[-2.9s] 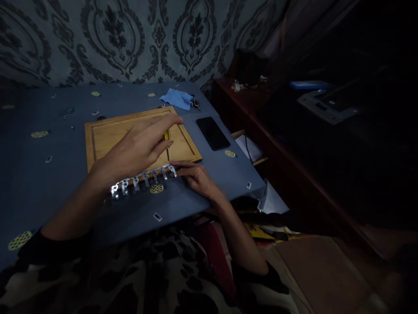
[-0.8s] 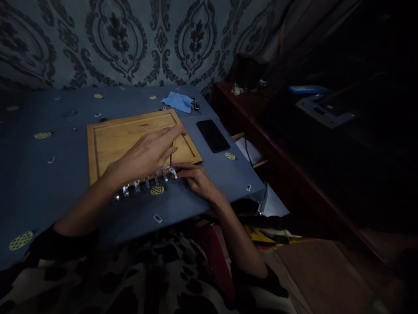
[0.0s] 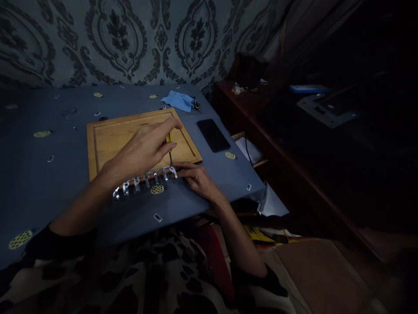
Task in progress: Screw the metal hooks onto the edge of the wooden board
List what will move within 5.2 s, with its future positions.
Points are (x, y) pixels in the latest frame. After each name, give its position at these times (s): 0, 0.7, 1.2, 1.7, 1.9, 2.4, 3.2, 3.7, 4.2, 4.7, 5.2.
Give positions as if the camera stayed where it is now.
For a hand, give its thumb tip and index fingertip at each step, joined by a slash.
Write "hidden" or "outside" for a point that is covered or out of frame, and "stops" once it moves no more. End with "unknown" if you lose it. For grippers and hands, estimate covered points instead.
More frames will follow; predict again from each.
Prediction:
left hand: (173, 143)/(181, 129) (173, 145)/(178, 129) (176, 147)/(176, 134) (175, 147)/(185, 135) (173, 144)/(182, 129) (174, 146)/(183, 129) (173, 148)/(184, 136) (175, 148)/(186, 132) (175, 149)/(190, 131) (173, 146)/(185, 123) (175, 148)/(188, 130)

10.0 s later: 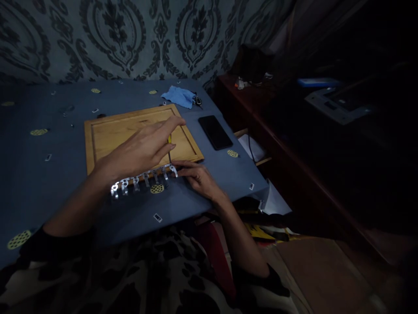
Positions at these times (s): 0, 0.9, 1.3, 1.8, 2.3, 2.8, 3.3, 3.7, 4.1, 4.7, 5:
left hand: (174, 144)/(187, 125) (173, 145)/(187, 122) (175, 145)/(183, 136) (177, 146)/(187, 134) (178, 148)/(191, 136) (177, 150)/(195, 138) (178, 150)/(184, 130) (178, 145)/(180, 130) (179, 148)/(180, 134) (180, 150)/(181, 136) (179, 151)/(179, 142)

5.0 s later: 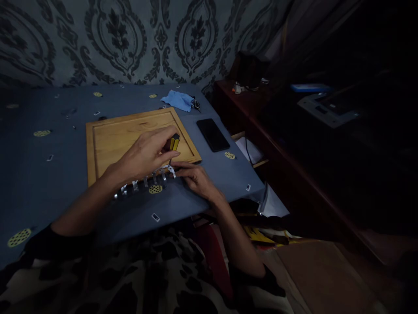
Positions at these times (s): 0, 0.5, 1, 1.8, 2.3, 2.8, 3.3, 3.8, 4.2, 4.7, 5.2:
yellow-handled screwdriver: (173, 150) (170, 149) (171, 149) (169, 147) (169, 147) (168, 148) (171, 148) (172, 150) (172, 150) (169, 147) (122, 144)
left hand: (177, 152)/(177, 144) (172, 150)/(179, 138) (172, 151)/(180, 138) (172, 149)/(178, 134) (172, 149)/(178, 136) (170, 149)/(176, 135) (173, 150)/(179, 136) (175, 152)/(181, 138) (174, 151)/(182, 139) (171, 147)/(178, 133) (129, 146)/(114, 138)

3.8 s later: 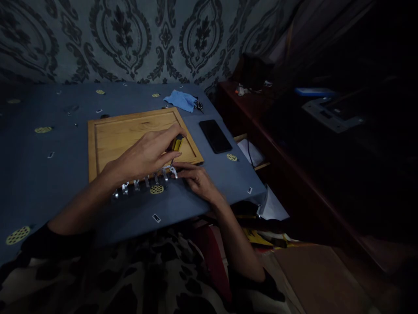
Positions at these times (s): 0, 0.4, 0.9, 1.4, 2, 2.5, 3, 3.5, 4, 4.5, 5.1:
yellow-handled screwdriver: (175, 151) (175, 150) (172, 148) (125, 143) (122, 159) stops
left hand: (178, 153)/(184, 139) (177, 152)/(185, 139) (174, 148)/(182, 133) (132, 145)/(117, 136) (155, 171)/(155, 156) (173, 178)/(175, 153) (175, 177)/(173, 153) (175, 177)/(172, 153) (176, 179)/(173, 155) stops
right hand: (188, 178)/(168, 178) (187, 177)/(168, 178) (187, 177)/(169, 178) (187, 177)/(169, 177) (187, 177)/(169, 178) (186, 177)/(169, 178) (186, 178)/(169, 180) (188, 179)/(169, 180) (187, 178)/(170, 179) (189, 180)/(171, 179) (190, 167)/(178, 168)

